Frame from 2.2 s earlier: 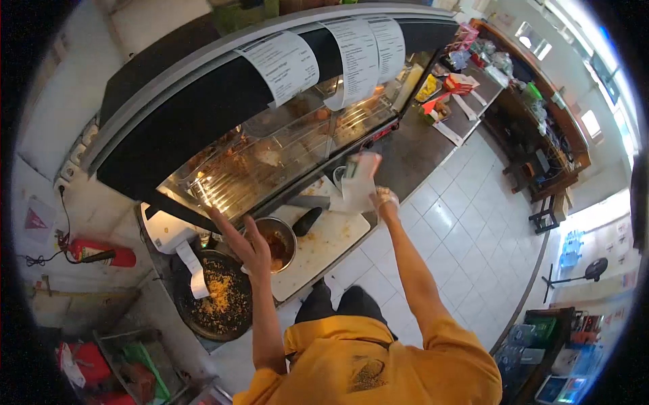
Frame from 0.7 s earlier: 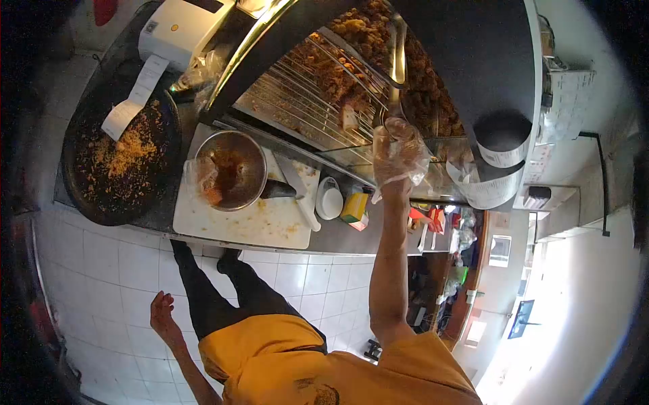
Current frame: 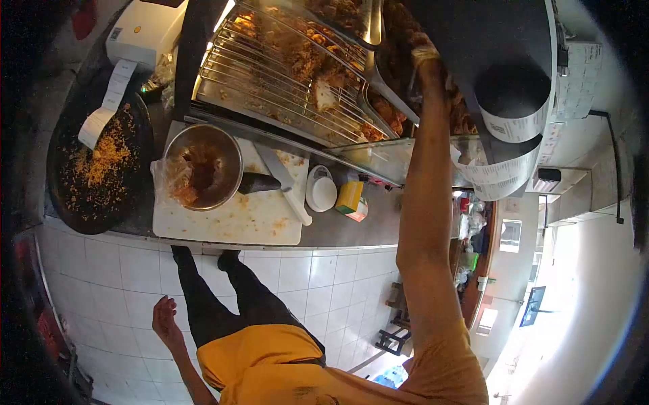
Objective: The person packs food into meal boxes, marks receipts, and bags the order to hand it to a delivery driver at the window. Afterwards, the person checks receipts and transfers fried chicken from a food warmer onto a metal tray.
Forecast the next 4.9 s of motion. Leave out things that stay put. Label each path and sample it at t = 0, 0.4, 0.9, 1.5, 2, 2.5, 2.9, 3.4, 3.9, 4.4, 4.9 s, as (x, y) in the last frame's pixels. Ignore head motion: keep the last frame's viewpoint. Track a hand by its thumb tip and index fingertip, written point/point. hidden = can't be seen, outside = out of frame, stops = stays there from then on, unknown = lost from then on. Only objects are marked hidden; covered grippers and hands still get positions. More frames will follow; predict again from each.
left hand: (166, 306)/(166, 298) (156, 307)/(156, 299) (155, 310)/(155, 302) (148, 304)/(146, 296) (136, 316)/(134, 309) (127, 308)/(126, 300) (139, 301)/(140, 294) (137, 304)/(137, 298) (137, 294)/(138, 288) (137, 289)/(138, 283) (135, 285)/(135, 279)
right hand: (413, 42)/(420, 39) (416, 35)/(423, 32) (374, 8)/(382, 6) (368, 17)/(377, 15) (347, 10)/(359, 7) (405, 72)/(406, 66) (387, 59)/(388, 52) (413, 66)/(415, 61) (406, 64)/(411, 58) (425, 84)/(430, 78) (425, 82)/(431, 76)

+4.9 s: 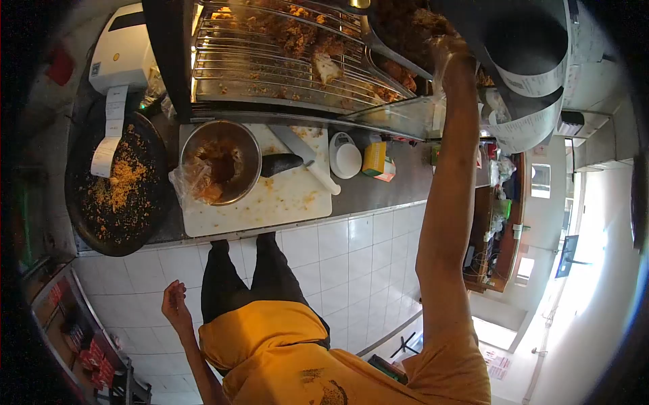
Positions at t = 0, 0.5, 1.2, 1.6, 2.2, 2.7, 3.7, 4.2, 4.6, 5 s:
rectangular metal tray: outside outside outside outside outside outside outside outside outside (330, 59)
bunch of fried chicken pieces: outside outside outside outside outside outside outside outside outside (295, 43)
left hand: (178, 289)/(178, 283) (180, 293)/(179, 288) (183, 297)/(184, 292) (185, 300)/(185, 296) (183, 304)/(182, 299) (167, 306)/(166, 302) (174, 281)/(177, 272) (155, 304)/(156, 297) (148, 310)/(150, 302) (153, 294)/(154, 275)
right hand: (429, 34)/(434, 27) (425, 27)/(431, 20) (427, 6)/outside outside (420, 1)/outside (453, 41)/(433, 22) (439, 209)/(410, 205) (459, 65)/(448, 41) outside/(316, 0) (383, 141)/(393, 134)

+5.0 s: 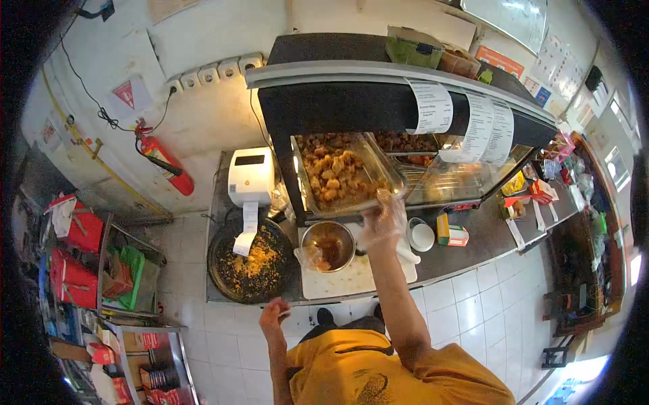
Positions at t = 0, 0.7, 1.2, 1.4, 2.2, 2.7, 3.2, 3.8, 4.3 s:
rectangular metal tray: (345, 172) (353, 257) (347, 270) (347, 268) (337, 267) (332, 275) (341, 275) stops
bunch of fried chicken pieces: (335, 170) (339, 254) (326, 261) (329, 257) (322, 263) (322, 294) (337, 291) (324, 277) (338, 274)
left hand: (275, 305)/(278, 298) (330, 306)/(314, 286) (328, 317)/(315, 293) (329, 312)/(317, 289) (317, 316)/(304, 297) (323, 306)/(309, 288) (327, 307)/(314, 289) (322, 316)/(312, 299) (314, 315)/(305, 298)
right hand: (381, 195)/(387, 191) (401, 298)/(415, 279) (335, 295)/(329, 279) (337, 287)/(330, 274) (403, 135)/(411, 125) (300, 256)/(288, 236) (318, 255)/(303, 239) (326, 244)/(319, 235) (375, 123)/(379, 123)

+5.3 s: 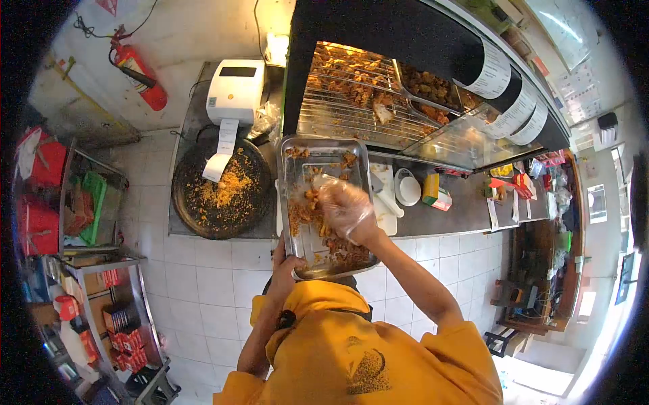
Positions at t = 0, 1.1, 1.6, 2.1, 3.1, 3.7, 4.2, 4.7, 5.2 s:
rectangular metal tray: (328, 208) (315, 206) (305, 203) (317, 200) (325, 202) (310, 197) (328, 204) (317, 205) (319, 203)
bunch of fried chicken pieces: (322, 211) (327, 228) (324, 222) (325, 206) (326, 184) (319, 194) (326, 177) (318, 179) (443, 91)
left hand: (296, 257)/(286, 229) (285, 258)/(274, 238) (285, 260)/(272, 237) (299, 254)/(285, 228) (296, 250)/(287, 225) (285, 238)/(273, 224) (303, 254)/(293, 223) (288, 248)/(278, 230) (287, 247)/(273, 232)
right hand: (326, 201)/(322, 192) (459, 78)/(450, 81) (343, 197)/(350, 165) (324, 216)/(326, 198) (320, 176)/(323, 167) (342, 224)/(334, 205) (317, 180)/(316, 159) (336, 164)/(328, 166) (460, 63)/(454, 61)

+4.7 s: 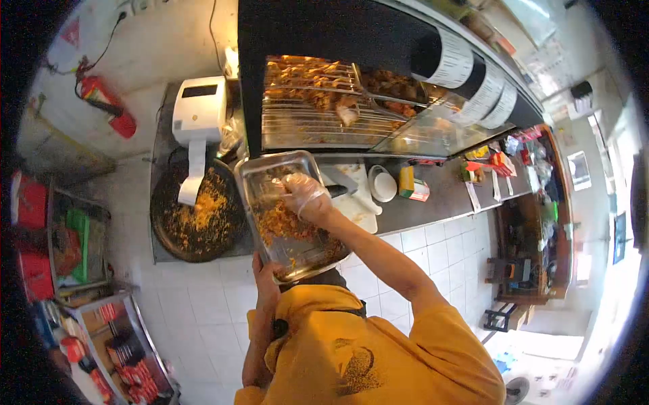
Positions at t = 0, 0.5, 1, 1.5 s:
rectangular metal tray: (292, 216) (294, 214) (295, 213) (237, 218)
bunch of fried chicken pieces: (288, 190) (404, 85) hidden hidden
left hand: (270, 262)/(258, 245) (268, 261)/(253, 248) (274, 267)/(258, 250) (227, 257)/(239, 246)
right hand: (304, 174)/(296, 177) (419, 54)/(413, 52) (340, 167)/(348, 151) (256, 206)/(250, 199)

